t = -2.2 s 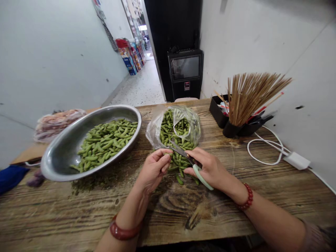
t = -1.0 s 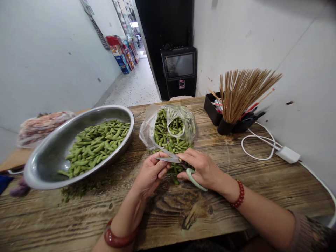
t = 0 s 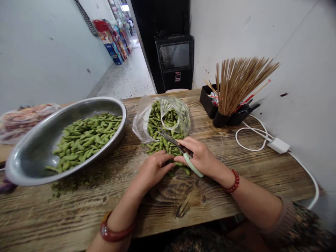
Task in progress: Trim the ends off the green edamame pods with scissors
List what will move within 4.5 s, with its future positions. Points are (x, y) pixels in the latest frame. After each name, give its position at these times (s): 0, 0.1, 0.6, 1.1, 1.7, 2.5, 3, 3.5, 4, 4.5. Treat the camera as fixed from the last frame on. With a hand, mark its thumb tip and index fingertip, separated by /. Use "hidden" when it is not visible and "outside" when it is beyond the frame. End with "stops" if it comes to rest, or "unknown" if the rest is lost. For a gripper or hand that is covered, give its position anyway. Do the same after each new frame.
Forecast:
scissors with mint-green handles: (183, 150) (182, 149) (181, 150) (180, 155) (179, 157) (179, 156) (181, 152) (179, 153) (180, 154) (183, 149)
green edamame pod: (171, 162) (170, 162) (158, 147) (157, 147) (159, 151) (159, 152) (154, 148) (152, 148) (157, 147) (143, 150)
left hand: (174, 164)/(178, 162) (174, 164)/(176, 164) (163, 153)/(161, 154) (162, 150)/(162, 152) (165, 153)/(165, 150) (165, 155)/(166, 153) (159, 149)/(157, 151) (156, 147)/(153, 149) (157, 148)/(156, 149) (143, 143)/(142, 145)
right hand: (175, 160)/(174, 145) (175, 160)/(174, 144) (175, 160)/(174, 145) (175, 164)/(171, 149) (174, 171)/(169, 152) (176, 167)/(171, 154) (175, 164)/(174, 151) (173, 169)/(171, 147) (173, 168)/(171, 152) (176, 160)/(175, 145)

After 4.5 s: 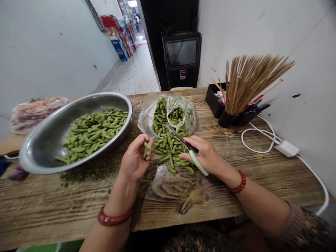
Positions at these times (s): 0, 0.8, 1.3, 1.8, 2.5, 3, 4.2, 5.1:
scissors with mint-green handles: (187, 146) (188, 146) (185, 152) (183, 155) (184, 154) (185, 151) (183, 153) (183, 153)
green edamame pod: hidden (166, 155) (160, 145) (163, 150) (163, 150) (159, 144) (161, 147) (157, 145)
left hand: (148, 139)/(147, 141) (173, 158)/(172, 158) (166, 149)/(165, 147) (170, 153)/(171, 151) (170, 153)/(170, 152) (162, 146)/(161, 144) stops
right hand: (180, 157)/(179, 142) (180, 156)/(180, 142) (179, 167)/(175, 146) (178, 172)/(173, 150) (178, 169)/(174, 152) (178, 165)/(176, 144) (178, 164)/(174, 150) (177, 165)/(174, 150)

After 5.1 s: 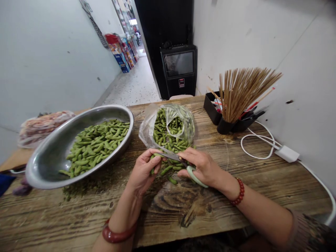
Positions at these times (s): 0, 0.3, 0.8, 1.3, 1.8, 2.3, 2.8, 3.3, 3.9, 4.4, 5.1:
scissors with mint-green handles: (184, 162) (187, 155) (190, 154) (188, 157) (184, 162) (184, 164) (181, 166) (185, 159) (184, 163) stops
green edamame pod: (159, 155) (153, 153) hidden hidden hidden hidden hidden hidden hidden hidden hidden
green edamame pod: hidden hidden (166, 167) (161, 159) (160, 153) (163, 159) (161, 161) (161, 153) (159, 156) (161, 158) (161, 159)
left hand: (163, 157)/(163, 155) (153, 152)/(154, 153) (170, 168)/(168, 170) (166, 161)/(165, 164) (163, 156)/(166, 157) (170, 162)/(169, 160) (169, 163)/(170, 164) (164, 158)/(162, 157) (163, 158)/(161, 153) (167, 160)/(165, 155) (167, 159)/(166, 159)
right hand: (179, 175)/(175, 159) (181, 167)/(180, 152) (182, 165)/(182, 149) (181, 168)/(179, 152) (180, 178)/(174, 157) (179, 179)/(175, 159) (177, 180)/(172, 164) (179, 174)/(177, 159) stops

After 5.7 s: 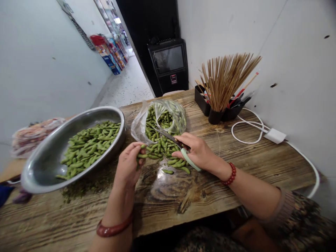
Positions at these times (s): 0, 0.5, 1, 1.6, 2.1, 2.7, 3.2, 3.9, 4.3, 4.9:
scissors with mint-green handles: (180, 145) (181, 144) (190, 135) (188, 135) (186, 139) (180, 150) (179, 150) (176, 152) stops
green edamame pod: hidden hidden hidden (167, 149) (159, 147) (169, 153) (171, 155) (157, 149) (158, 151) (158, 148)
left hand: (144, 146)/(145, 147) (81, 129)/(84, 128) (183, 164)/(188, 158) (167, 152)/(172, 151) (156, 146)/(155, 144) (168, 152)/(166, 151) (173, 158)/(177, 154) (161, 150)/(162, 146) (164, 152)/(165, 149) (163, 150)/(161, 150)
right hand: (173, 155)/(172, 140) (174, 156)/(172, 141) (179, 139)/(178, 129) (178, 140)/(177, 130) (176, 144)/(175, 135) (175, 154)/(170, 146) (175, 154)/(169, 147) (172, 166)/(167, 148) (171, 170)/(167, 151) (172, 164)/(169, 150)

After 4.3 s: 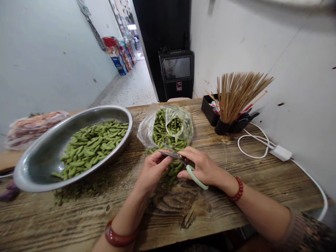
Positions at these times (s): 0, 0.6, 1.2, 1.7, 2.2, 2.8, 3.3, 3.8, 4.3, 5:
scissors with mint-green handles: (184, 160) (185, 159) (185, 160) (185, 161) (185, 159) (189, 154) (189, 155) (185, 163) (188, 154) (186, 158)
green edamame pod: (166, 157) (168, 154) (161, 152) (162, 153) (160, 152) hidden hidden hidden hidden hidden
green edamame pod: hidden hidden hidden hidden hidden (166, 160) (165, 158) (164, 157) (165, 151) (165, 156)
left hand: (174, 158)/(174, 155) (172, 156)/(170, 156) (167, 154)/(165, 151) (169, 155)/(165, 151) (166, 153)/(163, 151) (168, 161)/(166, 165) (169, 160)/(166, 162) (171, 161)/(170, 157) (168, 156)/(171, 154) (170, 159)/(166, 156)
right hand: (179, 178)/(176, 157) (180, 171)/(178, 157) (179, 175)/(177, 154) (179, 174)/(176, 155) (180, 170)/(178, 155) (182, 163)/(182, 149) (182, 163)/(181, 151) (181, 171)/(176, 154) (182, 164)/(180, 148) (181, 169)/(177, 152)

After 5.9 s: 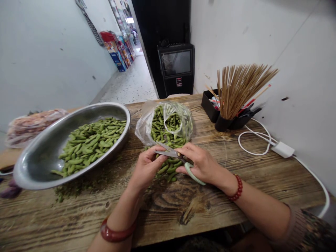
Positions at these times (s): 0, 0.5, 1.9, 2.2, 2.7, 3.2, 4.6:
scissors with mint-green handles: (183, 158) (183, 158) (184, 157) (184, 157) (187, 152) (186, 152) (185, 156)
left hand: (167, 155)/(168, 152) (168, 155)/(168, 154) (163, 150)/(159, 149) (156, 147)/(155, 145) (172, 159)/(171, 156) (170, 157)/(171, 156) (177, 161)/(175, 158)
right hand: (178, 171)/(173, 152) (178, 168)/(175, 155) (176, 170)/(175, 154) (176, 168)/(176, 154) (179, 164)/(178, 147) (179, 163)/(178, 148) (178, 163)/(175, 154)

